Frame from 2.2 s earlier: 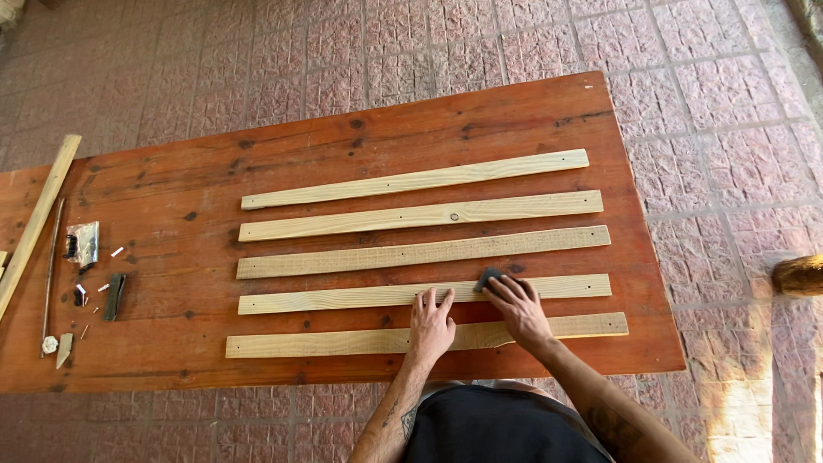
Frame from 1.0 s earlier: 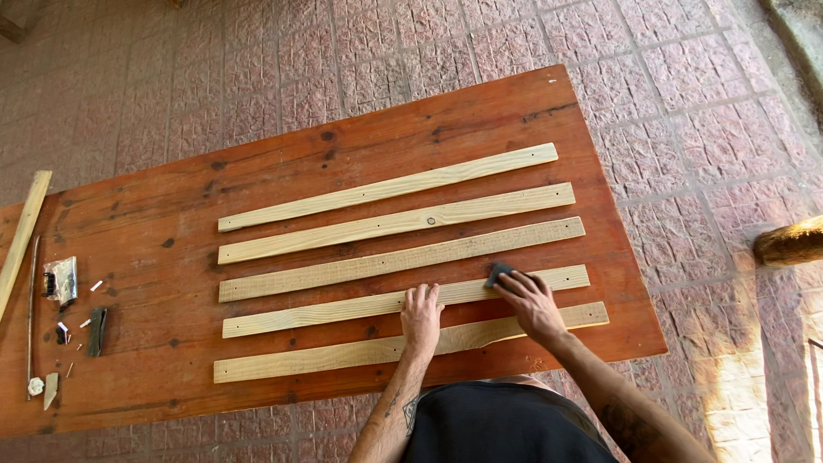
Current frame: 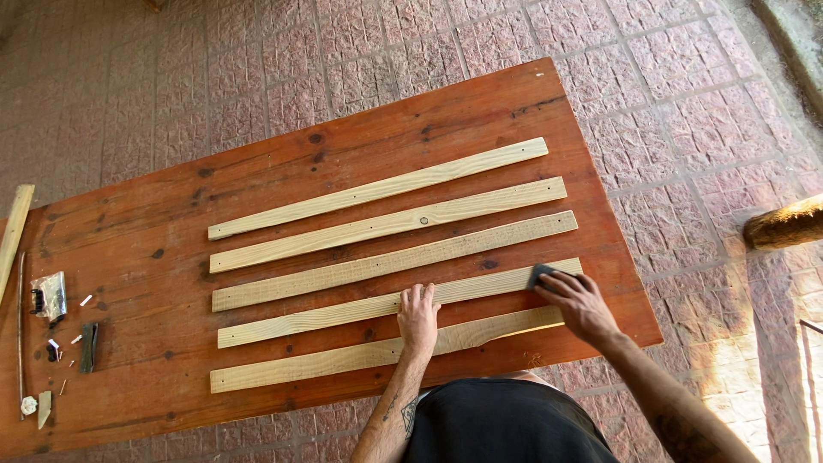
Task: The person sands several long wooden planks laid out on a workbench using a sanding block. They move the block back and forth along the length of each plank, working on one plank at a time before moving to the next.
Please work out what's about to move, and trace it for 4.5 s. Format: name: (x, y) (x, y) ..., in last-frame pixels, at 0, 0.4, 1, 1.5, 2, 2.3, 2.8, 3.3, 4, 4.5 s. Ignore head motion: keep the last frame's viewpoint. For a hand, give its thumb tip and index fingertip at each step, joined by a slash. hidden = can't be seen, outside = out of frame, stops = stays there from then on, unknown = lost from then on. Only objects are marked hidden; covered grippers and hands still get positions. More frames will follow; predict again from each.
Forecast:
dark sanding block: (540, 277) (526, 272) (546, 270) (574, 259) (533, 303) (462, 315) (340, 355) (250, 375) (248, 376) (237, 378)
long wooden plank with a wavy edge: (409, 347) (409, 347) (409, 347) (409, 347) (409, 347) (403, 344) (391, 351) (381, 353) (364, 359) (365, 360)
left hand: (439, 305)/(432, 286) (439, 307)/(432, 286) (439, 307)/(432, 288) (439, 306)/(431, 288) (434, 308)/(426, 284) (395, 338)/(389, 318) (284, 387)/(275, 370) (227, 382)/(224, 359) (222, 389)/(221, 363) (223, 391)/(224, 366)
right hand: (560, 300)/(535, 288) (545, 294)/(518, 282) (565, 288)/(541, 283) (591, 278)/(566, 268) (563, 326)/(528, 310) (479, 337)/(457, 327) (358, 385)/(336, 367) (263, 400)/(250, 389) (264, 401)/(243, 395) (253, 402)/(225, 397)

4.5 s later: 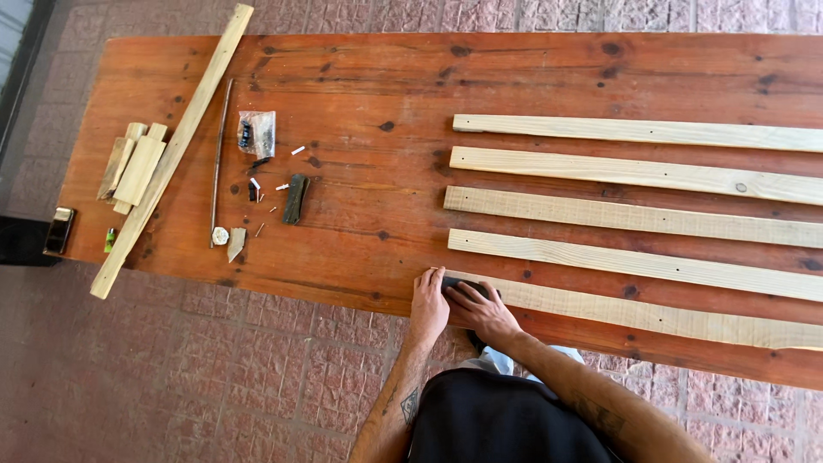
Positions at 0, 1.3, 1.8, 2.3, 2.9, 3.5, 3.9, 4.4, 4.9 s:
dark sanding block: (458, 286) (494, 293) (490, 285) (529, 281) (546, 288) (549, 289) (589, 301) (603, 310) (603, 312)
left hand: (436, 292)/(445, 268) (450, 302)/(459, 278) (456, 306)/(466, 279) (475, 305)/(475, 279) (490, 308)/(489, 281) (514, 309)/(523, 287) (522, 311)/(526, 290) (528, 316)/(532, 290) (533, 317)/(530, 289)
right hand: (470, 315)/(443, 300) (505, 319)/(478, 304) (502, 312)/(478, 296) (541, 316)/(516, 291) (553, 320)/(531, 295) (557, 320)/(535, 299) (603, 336)/(576, 311) (618, 344)/(587, 321) (619, 346)/(590, 325)

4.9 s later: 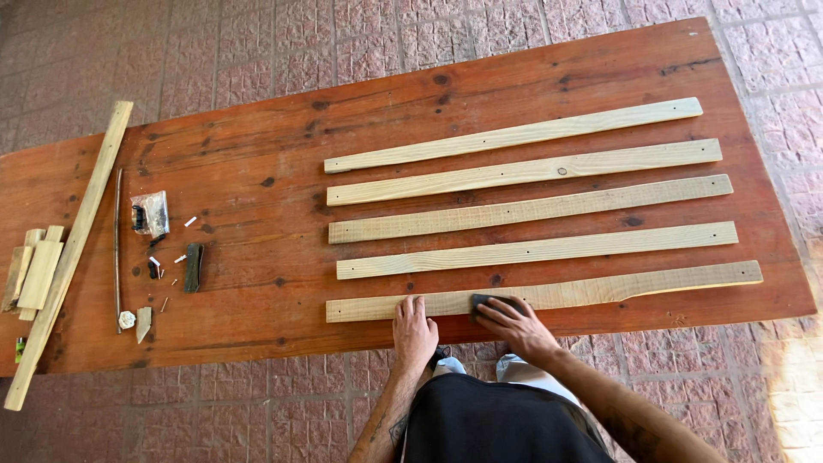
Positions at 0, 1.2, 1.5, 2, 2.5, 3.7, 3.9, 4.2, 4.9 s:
dark sanding block: (484, 304) (528, 305) (522, 288) (553, 281) (581, 288) (559, 291) (557, 290) (557, 290) (588, 280)
left hand: (429, 323)/(422, 298) (444, 314)/(423, 297) (494, 316)/(495, 295) (507, 322)/(511, 293) (514, 324)/(523, 297) (504, 315)/(517, 289) (515, 315)/(523, 285) (537, 314)/(539, 283) (539, 313)/(543, 285)
right hand: (503, 330)/(474, 318) (549, 331)/(520, 316) (536, 315)/(512, 298) (565, 311)/(542, 290) (593, 319)/(569, 295) (575, 320)/(551, 301) (574, 317)/(550, 299) (574, 319)/(550, 303) (600, 309)/(575, 289)

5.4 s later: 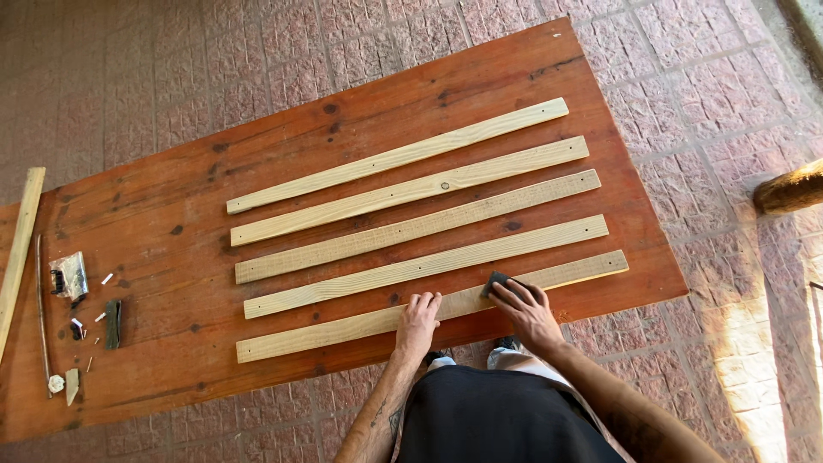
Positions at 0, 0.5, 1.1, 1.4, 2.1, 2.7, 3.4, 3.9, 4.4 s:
dark sanding block: (499, 284) (517, 287) (536, 280) (516, 277) (549, 280) (564, 271) (587, 266) (642, 244) (536, 270)
right hand: (514, 313)/(487, 295) (537, 315)/(506, 298) (553, 305)/(528, 291) (530, 303)/(505, 288) (565, 307)/(539, 291) (575, 302)/(553, 281) (599, 297)/(577, 278) (641, 269)/(626, 246) (552, 297)/(529, 282)

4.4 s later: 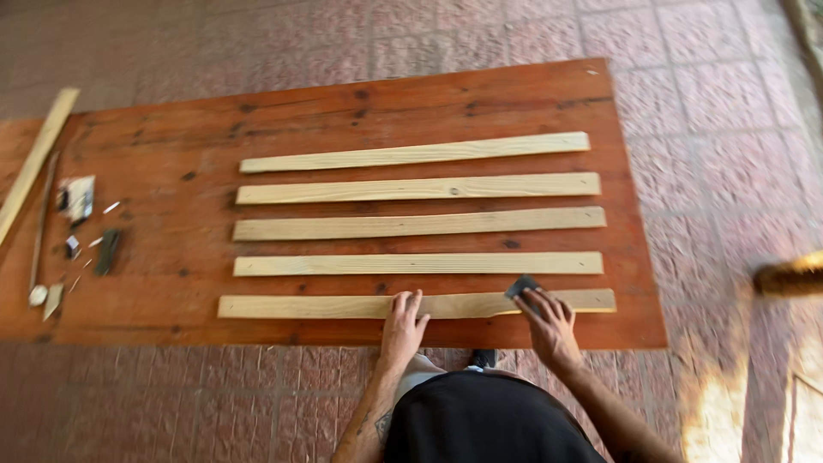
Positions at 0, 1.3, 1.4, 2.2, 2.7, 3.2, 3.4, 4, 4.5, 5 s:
dark sanding block: (522, 288) (165, 296) (157, 298) (151, 294) stops
long wooden plank with a wavy edge: (414, 306) (300, 311) (300, 311) (350, 295) (398, 305) (402, 292) (407, 265) (407, 264) (405, 222) (407, 224)
long pale wooden plank: (414, 264) (414, 264) (414, 264) (414, 264) (414, 264) (414, 264) (414, 266) (415, 275) (413, 234) (415, 235)
left hand: (429, 316)/(421, 290) (171, 326)/(164, 316) (167, 328)/(161, 318) (250, 305)/(255, 295) (319, 312)/(335, 285) (317, 304)/(325, 275) (322, 278)/(330, 254) (330, 277)/(338, 250) (326, 240)/(335, 213) (329, 242)/(339, 217)
right hand: (532, 318)/(512, 298) (187, 303)/(161, 308) (172, 303)/(155, 309) (287, 305)/(280, 304) (465, 325)/(448, 287) (478, 306)/(463, 274) (480, 282)/(468, 251) (474, 280)/(461, 251) (469, 238)/(459, 208) (468, 242)/(458, 213)

